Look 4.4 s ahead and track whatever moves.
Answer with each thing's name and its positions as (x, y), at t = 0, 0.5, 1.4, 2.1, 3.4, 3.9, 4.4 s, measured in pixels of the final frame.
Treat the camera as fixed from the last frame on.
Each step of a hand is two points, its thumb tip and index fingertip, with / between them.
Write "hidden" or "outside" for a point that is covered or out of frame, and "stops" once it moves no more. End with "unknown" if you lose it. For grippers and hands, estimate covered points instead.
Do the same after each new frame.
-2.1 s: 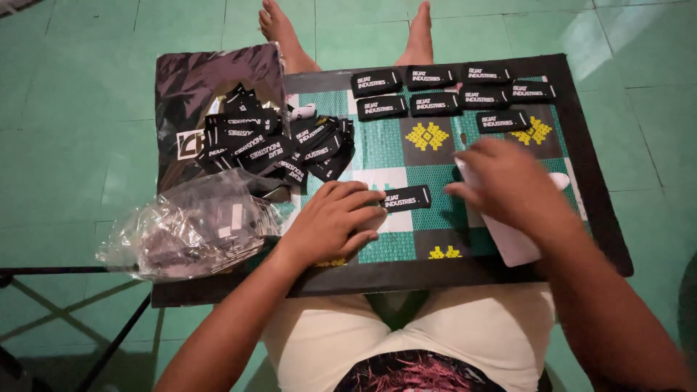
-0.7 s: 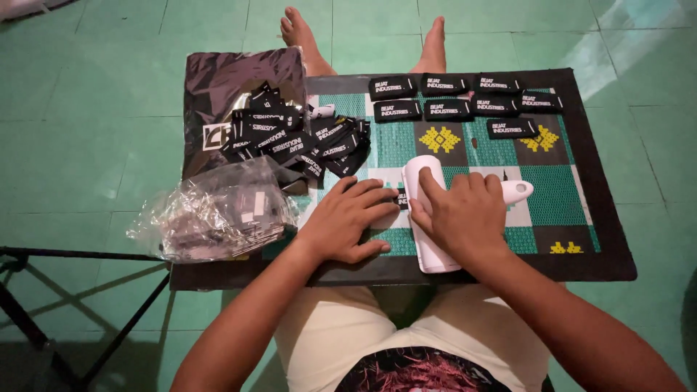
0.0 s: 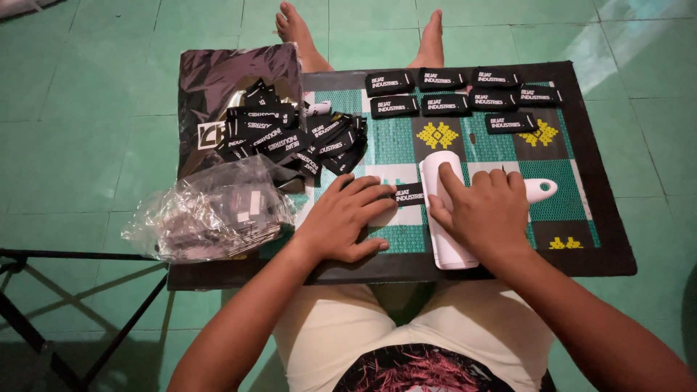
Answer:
white lint roller: (451, 210) (476, 198) (438, 212) (474, 212) (448, 211) (470, 210) (434, 209)
left hand: (391, 248)/(395, 205) (390, 247)/(391, 207) (390, 245)/(396, 208) (386, 262)/(398, 204) stops
right hand: (436, 193)/(445, 169) (469, 178)/(480, 150) (423, 197)/(428, 169) (460, 195)/(468, 168) (433, 192)/(440, 166) (458, 193)/(464, 167) (420, 190)/(428, 162)

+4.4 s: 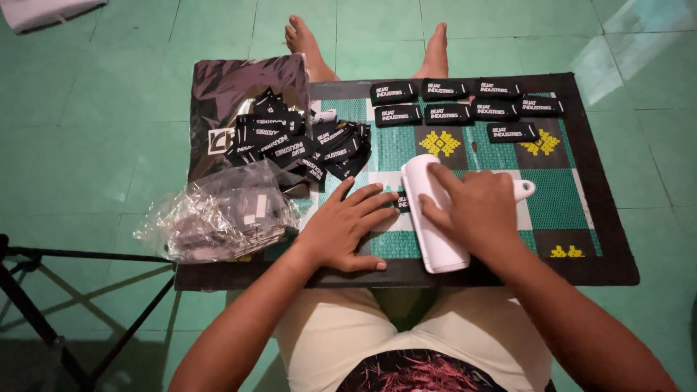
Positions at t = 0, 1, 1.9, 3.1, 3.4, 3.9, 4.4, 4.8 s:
white lint roller: (436, 213) (451, 218) (431, 216) (464, 217) (481, 216) (433, 214) (447, 213) (467, 212)
right hand: (423, 195)/(431, 168) (437, 201)/(444, 173) (419, 196)/(425, 170) (453, 199)/(458, 173) (469, 198)/(478, 171) (417, 195)/(424, 168) (433, 199)/(439, 171) (454, 193)/(461, 169)

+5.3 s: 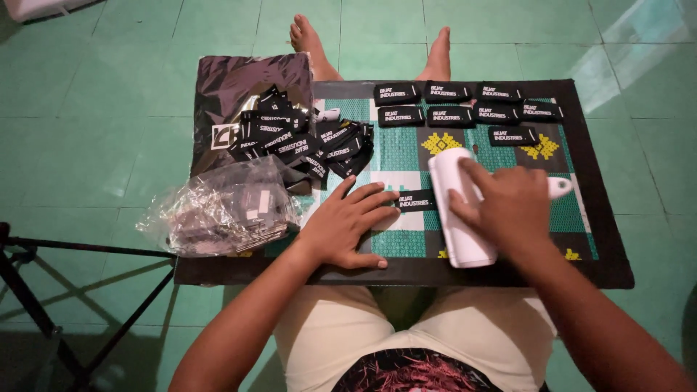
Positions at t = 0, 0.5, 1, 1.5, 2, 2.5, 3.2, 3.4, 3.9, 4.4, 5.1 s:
white lint roller: (463, 208) (441, 214) (457, 214) (486, 206) (444, 215) (465, 216) (435, 217) (438, 217) (455, 218) (489, 213) (436, 212)
right hand: (454, 189)/(464, 163) (426, 198)/(431, 172) (444, 197)/(450, 172) (475, 194)/(493, 161) (430, 198)/(436, 174) (453, 198)/(459, 174) (419, 201)/(424, 175) (422, 201)/(428, 175) (441, 200)/(448, 176) (476, 195)/(493, 166) (423, 193)/(429, 169)

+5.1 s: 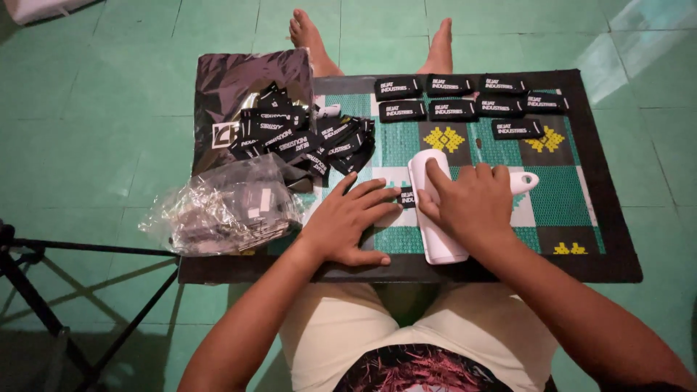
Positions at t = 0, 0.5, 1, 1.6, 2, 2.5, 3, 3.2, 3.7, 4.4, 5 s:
white lint roller: (439, 207) (457, 207) (498, 205) (470, 201) (430, 232) (400, 218) (403, 196) (405, 205) (403, 210) stops
black fabric label with white lettering: (408, 197) (408, 197) (408, 197) (408, 197) (416, 196) (424, 194) (430, 194) stops
left hand: (394, 266)/(396, 210) (395, 264)/(399, 209) (391, 262)/(402, 206) (394, 247)/(393, 188) (409, 234)/(411, 191) (359, 201)/(363, 185) (364, 205)/(363, 185) (364, 210)/(361, 195) (365, 214)/(361, 201) stops
right hand: (425, 189)/(431, 164) (444, 188)/(452, 164) (488, 188)/(504, 158) (489, 179)/(494, 153) (460, 191)/(427, 194) (451, 179)/(450, 172) (448, 193)/(457, 195) (445, 196)/(454, 198) (444, 202)/(446, 205) (439, 200)/(447, 194) (443, 202)/(441, 194)

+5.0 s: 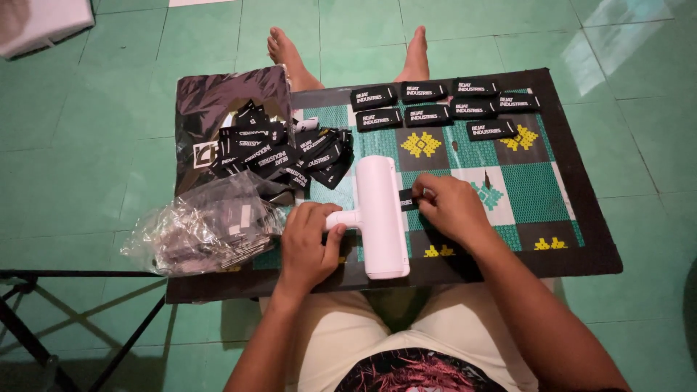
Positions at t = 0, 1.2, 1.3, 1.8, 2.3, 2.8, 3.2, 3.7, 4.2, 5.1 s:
white lint roller: (380, 217) (413, 199) (412, 200) (411, 202) (412, 203) (430, 200) (436, 202) (436, 202) (443, 205) (427, 205)
black fabric label with white lettering: (407, 199) (436, 199) (437, 199) (437, 198) (442, 199) (451, 198) (454, 197) (451, 197) (455, 197) (447, 197)
left hand: (342, 224)/(339, 211) (379, 199)/(372, 187) (377, 200)/(370, 188) (374, 203)/(370, 190) (375, 203)/(371, 190) (393, 204)/(386, 189) (404, 203)/(395, 187) (438, 218)/(436, 176) (465, 248)/(452, 184) (434, 267)/(446, 204)
right hand: (422, 203)/(419, 196) (458, 202)/(451, 192) (460, 202)/(453, 193) (457, 206)/(456, 199) (476, 210)/(469, 204) (475, 212)/(467, 211) (474, 213)/(467, 210) (474, 216)/(468, 212) stops

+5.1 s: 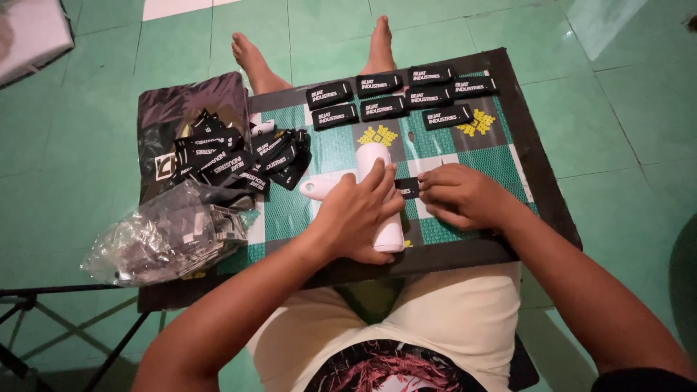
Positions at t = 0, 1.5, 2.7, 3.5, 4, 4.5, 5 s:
white lint roller: (379, 198) (387, 198) (397, 198) (380, 201) (352, 205) (396, 196) (391, 197)
left hand: (389, 260)/(397, 196) (395, 259)/(402, 199) (404, 260)/(414, 196) (387, 263)/(397, 204) (360, 266)/(369, 203) (404, 257)/(416, 194) (396, 259)/(406, 203)

